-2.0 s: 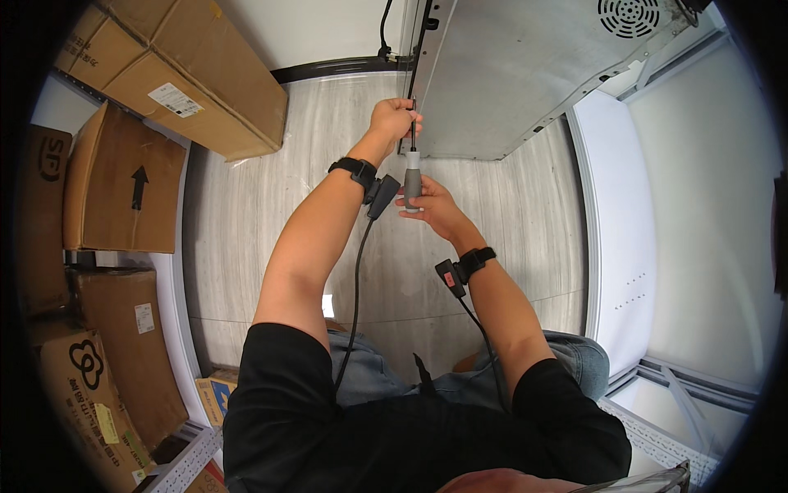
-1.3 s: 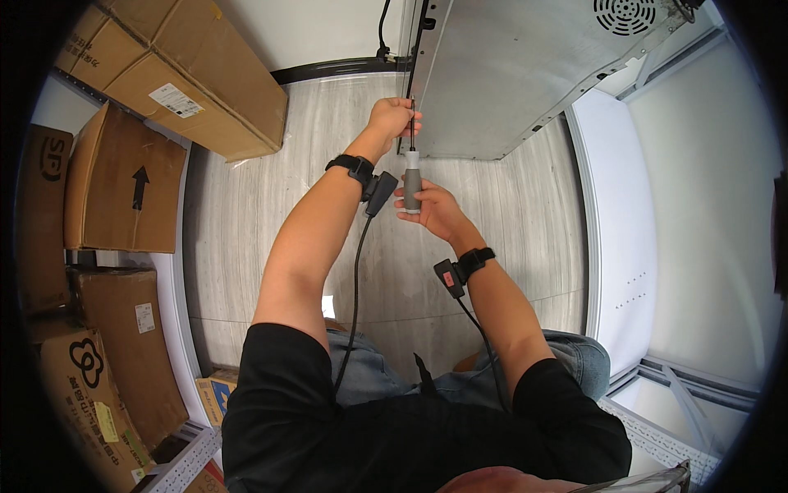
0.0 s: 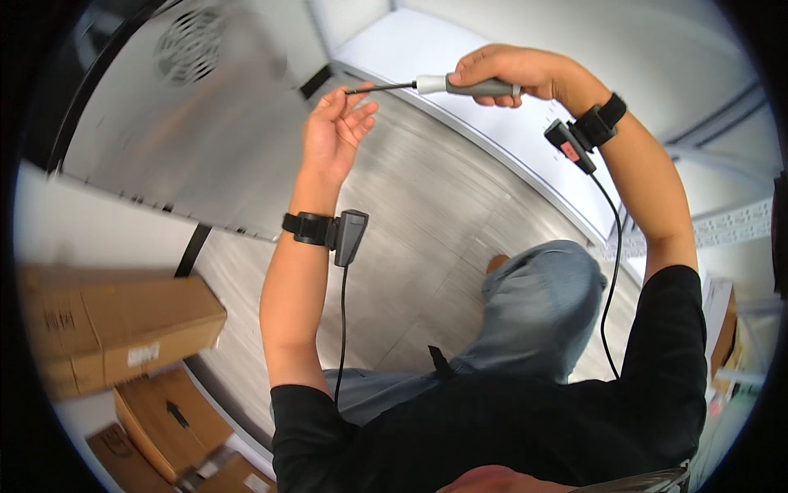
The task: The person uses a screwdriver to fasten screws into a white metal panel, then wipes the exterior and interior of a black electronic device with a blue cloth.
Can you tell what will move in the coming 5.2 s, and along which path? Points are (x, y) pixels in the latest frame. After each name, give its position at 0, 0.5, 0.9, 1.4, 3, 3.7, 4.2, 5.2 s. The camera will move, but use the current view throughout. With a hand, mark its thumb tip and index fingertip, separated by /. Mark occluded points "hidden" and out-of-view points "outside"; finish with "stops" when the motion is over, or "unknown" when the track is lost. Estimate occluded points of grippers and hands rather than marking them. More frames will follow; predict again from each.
grey-handled screwdriver: (441, 84) (554, 184) (556, 193) (552, 185) (334, 290) stops
small metal screw: (348, 92) (489, 133) (533, 152) (541, 154) hidden hidden hidden hidden
left hand: (337, 91)/(348, 91) (499, 133)/(499, 135) (526, 156)/(524, 153) (517, 156)/(514, 155) (303, 252)/(308, 246) (303, 252)/(306, 244) (313, 252)/(309, 246) (311, 250)/(309, 247)
right hand: (451, 78)/(469, 95) (563, 188)/(560, 198) (560, 200)/(557, 206) (557, 193)/(554, 199) (343, 289)/(342, 303) (341, 290)/(338, 302) (332, 306)/(342, 299) (341, 318)/(344, 301)

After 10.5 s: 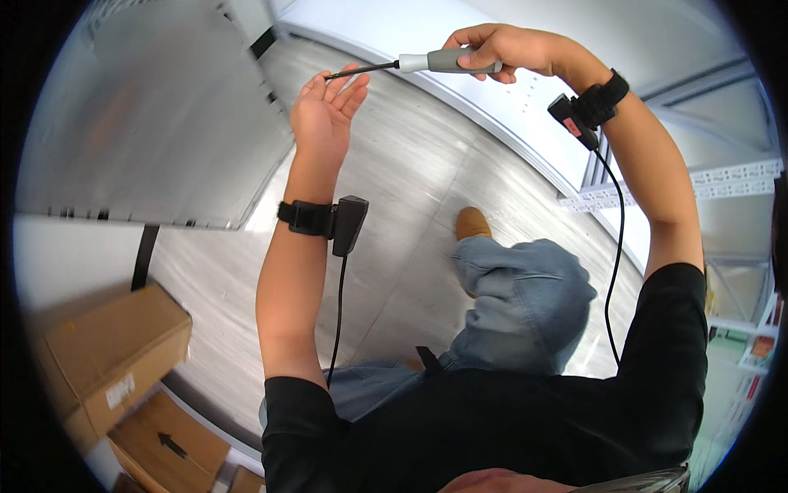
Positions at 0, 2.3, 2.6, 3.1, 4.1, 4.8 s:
grey-handled screwdriver: (419, 63) (410, 210) (344, 222) (328, 245) stops
left hand: (319, 77)/(334, 74) (345, 212)/(356, 199) (299, 216)/(306, 206) (291, 215)/(292, 207) (295, 207)/(290, 205) (297, 210)/(289, 207)
right hand: (456, 67)/(451, 66) (434, 208)/(442, 191) (357, 226)/(371, 213) (342, 251)/(342, 254) (331, 260)/(334, 255) (343, 276)/(333, 258)

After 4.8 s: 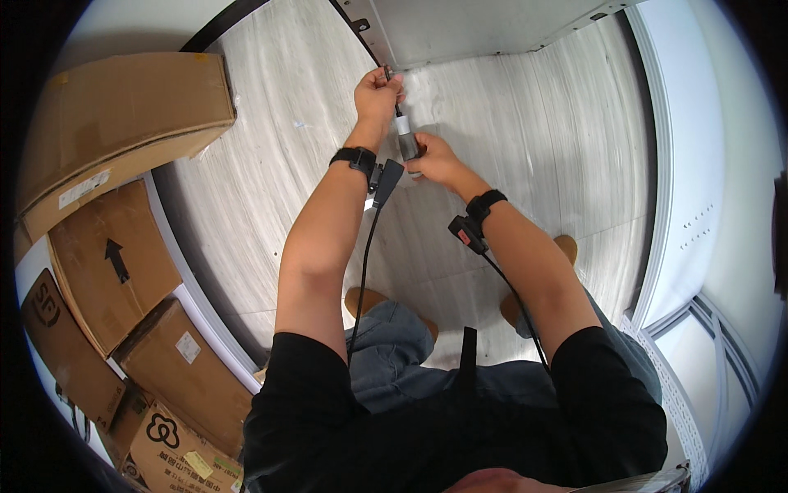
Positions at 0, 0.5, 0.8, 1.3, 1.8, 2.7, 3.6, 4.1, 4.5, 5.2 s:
grey-handled screwdriver: (403, 126) (404, 124) (403, 124) (401, 125) (397, 128) (404, 135) (736, 189) (668, 264) (653, 257) (648, 256)
small metal screw: (387, 69) (387, 69) (386, 69) (384, 68) (385, 68) hidden (751, 169) (722, 232) (709, 252) (713, 264)
left hand: (398, 77)/(391, 71) (395, 77)/(390, 70) (395, 77)/(386, 73) (395, 77)/(388, 71) (388, 75)/(389, 70) (386, 78)/(388, 77) (698, 96)/(693, 100) (666, 203)/(663, 199) (660, 208)/(662, 205) (660, 204)/(664, 198)
right hand: (405, 167)/(405, 145) (407, 166)/(405, 146) (404, 170)/(411, 149) (403, 170)/(405, 157) (402, 168)/(404, 159) (406, 171)/(407, 159) (742, 210)/(731, 221) (668, 275)/(658, 275) (652, 268)/(644, 265) (646, 267)/(638, 264)

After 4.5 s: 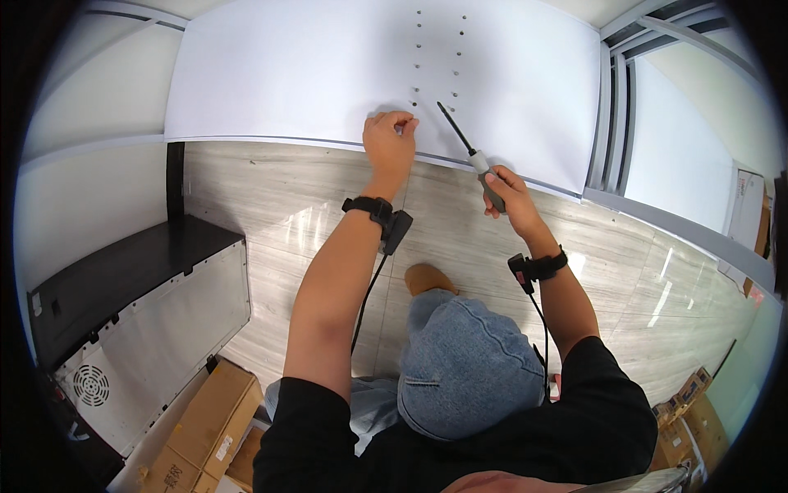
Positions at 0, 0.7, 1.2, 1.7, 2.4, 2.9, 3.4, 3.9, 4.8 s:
grey-handled screwdriver: (478, 160) (474, 168) (370, 221) (272, 298) (278, 262) (281, 258) (284, 256) (286, 253) (293, 247)
small metal screw: (415, 120) (461, 122) stops
left hand: (414, 122)/(410, 118) (410, 120)/(403, 110) (306, 212)/(315, 202) (267, 300)/(267, 288) (258, 243)/(262, 234) (255, 236)/(256, 230) (255, 236)/(256, 231) (255, 235)/(256, 230) (259, 229)/(259, 227)
right hand: (488, 173)/(482, 182) (483, 182)/(478, 187) (384, 231)/(395, 232) (277, 298)/(293, 286) (280, 264)/(296, 262) (293, 258)/(299, 264) (297, 254)/(301, 262) (299, 254)/(302, 256) (309, 267)/(311, 250)

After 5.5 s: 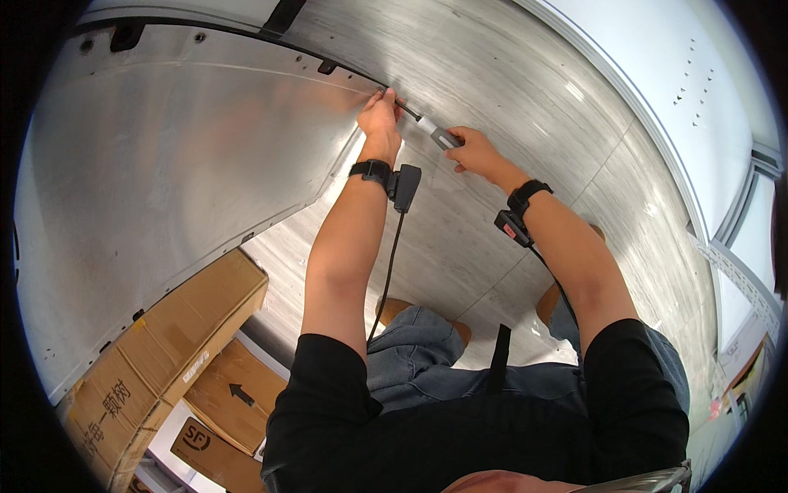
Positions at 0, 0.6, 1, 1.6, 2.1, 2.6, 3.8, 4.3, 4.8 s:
left hand: (392, 90)/(389, 89) (381, 90)/(387, 89) stops
right hand: (444, 153)/(445, 139) (440, 152)/(444, 138) (439, 151)/(446, 133) (440, 149)/(446, 133) (440, 151)/(445, 132) (441, 144)/(448, 133) (445, 139)/(444, 135) (448, 136)/(445, 128) (448, 143)/(451, 125)

